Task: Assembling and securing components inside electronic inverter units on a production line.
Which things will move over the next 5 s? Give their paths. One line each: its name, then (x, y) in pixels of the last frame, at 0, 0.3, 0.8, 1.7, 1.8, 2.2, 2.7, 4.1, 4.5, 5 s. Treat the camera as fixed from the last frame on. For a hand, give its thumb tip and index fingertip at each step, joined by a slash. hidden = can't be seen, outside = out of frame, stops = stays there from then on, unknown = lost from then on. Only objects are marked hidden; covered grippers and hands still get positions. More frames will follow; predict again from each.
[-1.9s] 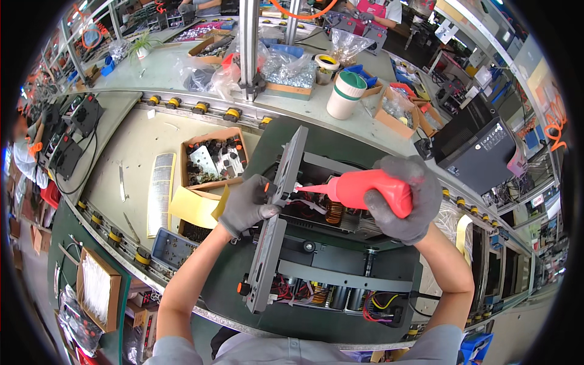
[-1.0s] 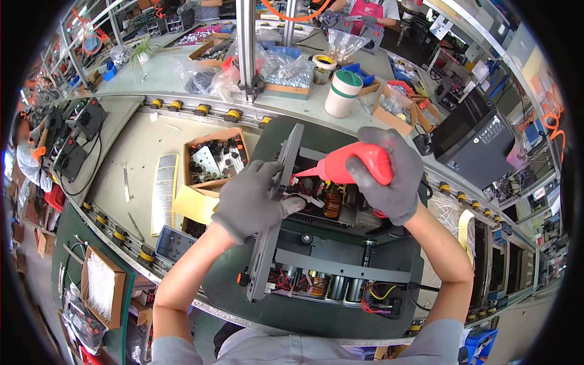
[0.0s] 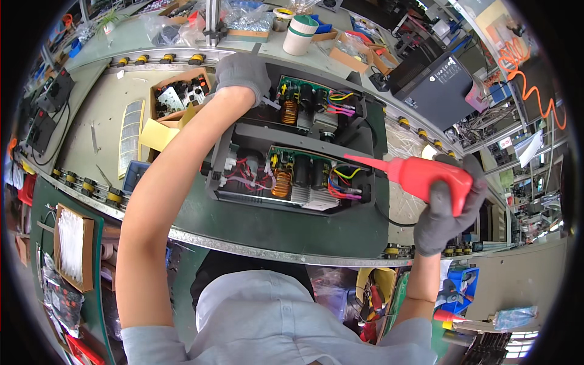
red glue squeeze bottle: (425, 179) (424, 171) (385, 168) (290, 165) (273, 156) (259, 149) (260, 163) (304, 227) (285, 205) (268, 201)
left hand: (260, 75)/(254, 74) (336, 204)/(344, 177) (345, 213)/(348, 188) (218, 197)/(194, 178) (222, 194)/(193, 174) (227, 194)/(204, 170) (221, 191)/(211, 165) (221, 176)/(210, 170) (226, 180)/(212, 173) (227, 180)/(213, 173)
right hand: (438, 186)/(469, 160) (436, 172)/(463, 146) (383, 165)/(405, 141) (289, 164)/(295, 124) (270, 159)/(263, 125) (257, 155)/(241, 127) (263, 166)/(251, 136) (302, 236)/(324, 231) (285, 210)/(294, 195) (269, 205)/(271, 177)

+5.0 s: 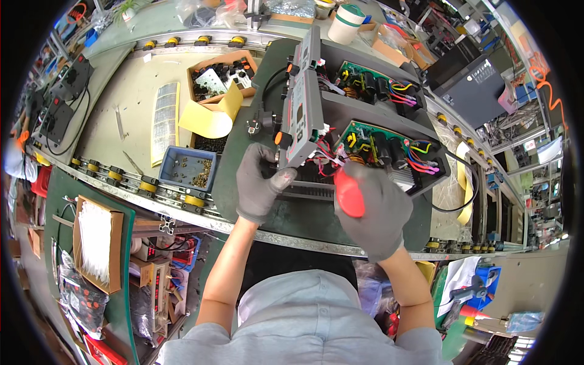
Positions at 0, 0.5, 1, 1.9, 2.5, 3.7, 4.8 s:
red glue squeeze bottle: (349, 193) (355, 210) (379, 218) (392, 215) (379, 213) (370, 199) (405, 212)
grey inverter with orange-knob control panel: (362, 151) (361, 157) (360, 158) (359, 155) (359, 156) (352, 167) (350, 165)
left hand: (296, 171)/(272, 162) (286, 169)/(267, 159) (287, 168)/(269, 157) (290, 171)/(272, 150) (288, 172)/(272, 147) (282, 202)/(264, 166) (285, 198)/(267, 174)
right hand: (345, 198)/(356, 169) (339, 216)/(371, 201) (359, 225)/(390, 213) (367, 226)/(405, 215) (358, 225)/(399, 211) (350, 204)/(384, 185) (391, 223)/(427, 203)

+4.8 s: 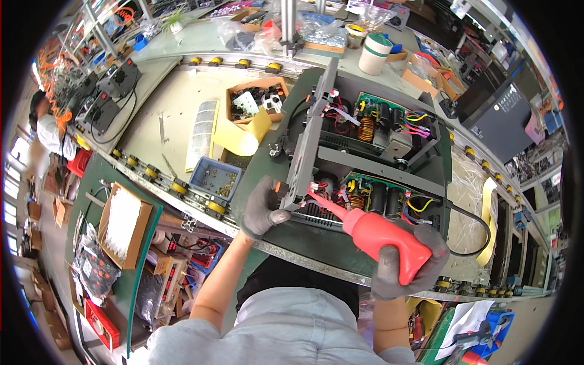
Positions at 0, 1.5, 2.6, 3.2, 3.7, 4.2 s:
red glue squeeze bottle: (383, 239) (475, 325) stops
grey inverter with orange-knob control panel: (374, 123) (374, 123) (420, 139) (450, 155) (511, 208) hidden
grey inverter with orange-knob control panel: (363, 193) (373, 200) (410, 208) (448, 220) (513, 259) hidden
dark green conveyor pallet: (351, 173) (351, 173) (390, 191) (412, 205) (495, 230) hidden
curled yellow label sheet: (241, 137) (241, 137) (241, 137) (281, 149) (193, 95) (107, 144)
beige conveyor pallet: (130, 99) (130, 99) (130, 99) (130, 99) (130, 99) (222, 115)
open grey inverter with white plate: (120, 78) (120, 78) (120, 78) (120, 78) (120, 78) (187, 63)
open grey inverter with white plate: (98, 112) (98, 112) (98, 112) (98, 112) (98, 112) (157, 118)
left hand: (289, 214)/(282, 192) (290, 187)/(291, 177) (340, 168)/(329, 165) (266, 144)/(265, 127) (163, 101)/(164, 90) (77, 174)/(67, 156)
right hand: (376, 250)/(418, 234) (471, 317)/(483, 324) (290, 239)/(289, 224) (340, 243)/(344, 224) (461, 244)/(476, 231) (250, 145)/(252, 148)

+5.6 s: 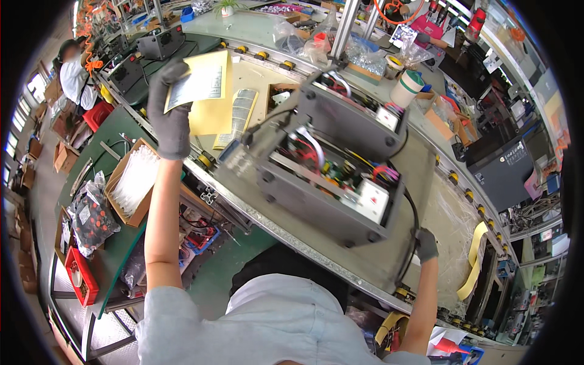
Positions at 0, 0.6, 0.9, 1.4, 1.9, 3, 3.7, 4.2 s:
curled yellow label sheet: (204, 89) (253, 137) (249, 109) (256, 104) stops
beige conveyor pallet: (338, 182) (371, 196) (371, 195) (371, 201) stops
open grey inverter with white plate: (352, 113) (401, 154) (399, 151) (391, 153) (393, 153) (402, 145) (402, 145) (402, 150)
open grey inverter with white plate: (328, 187) (389, 226) (389, 222) (386, 230) (386, 230) (399, 217) (380, 229) (380, 229)
left hand: (186, 93)/(184, 69) (245, 158)/(244, 147) (285, 143)/(277, 129) (326, 125)/(332, 121) (399, 167)/(420, 156) (391, 250)/(396, 242) (389, 203)/(396, 195) (373, 208)/(378, 202)
right hand: (414, 230)/(413, 230) (442, 258)/(440, 258) (445, 235)/(454, 228) (434, 204)/(435, 203) (418, 216)/(413, 208) (423, 224)/(421, 221) (429, 224)/(421, 214) (410, 188)/(415, 176)

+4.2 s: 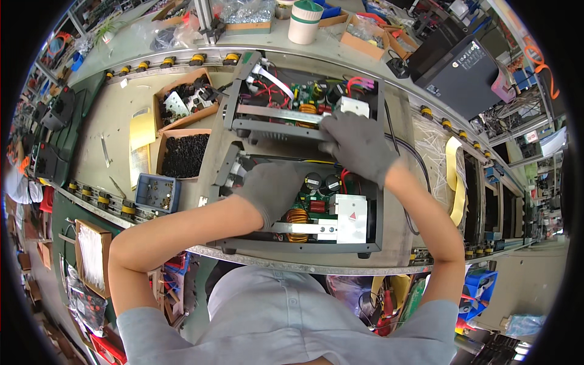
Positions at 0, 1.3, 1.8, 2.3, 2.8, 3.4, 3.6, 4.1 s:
open grey inverter with white plate: (306, 102) (315, 130) stops
left hand: (290, 191)/(296, 179) (282, 219)/(286, 216) (312, 128)/(315, 120) (306, 108)/(308, 107) (303, 120)/(304, 121) (287, 113)/(291, 109) (289, 114)/(291, 112) (248, 96)/(259, 76)
right hand: (331, 146)/(333, 129) (362, 200)/(347, 195) (380, 171)/(367, 159) (340, 136)/(325, 132) (373, 129)/(357, 115) (470, 305)/(476, 299) (452, 349)/(457, 347) (453, 301)/(453, 300)

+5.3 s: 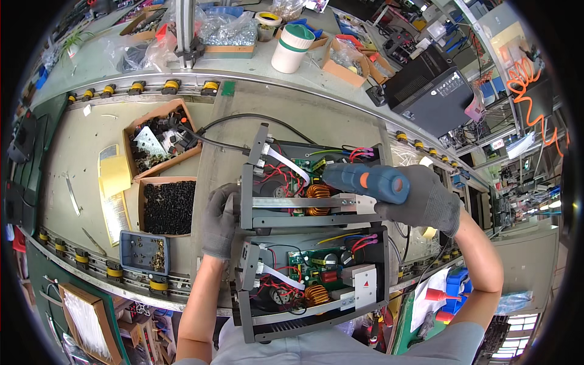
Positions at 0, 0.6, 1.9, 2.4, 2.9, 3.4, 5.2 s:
blue electric drill: (368, 182) (364, 169) (377, 283) (482, 297) (439, 308) (440, 314) hidden
left hand: (234, 197)/(235, 189) (234, 196)/(235, 187) (235, 191)/(237, 182) (228, 191)/(225, 175) (214, 248)/(219, 236) (224, 199)/(223, 184) (166, 249)/(163, 244)
right hand: (385, 206)/(382, 190) (380, 196)/(383, 184) (384, 311)/(384, 289) (468, 325)/(474, 298) (438, 306)/(440, 304) (453, 327)/(457, 331) (450, 25)/(448, 10)

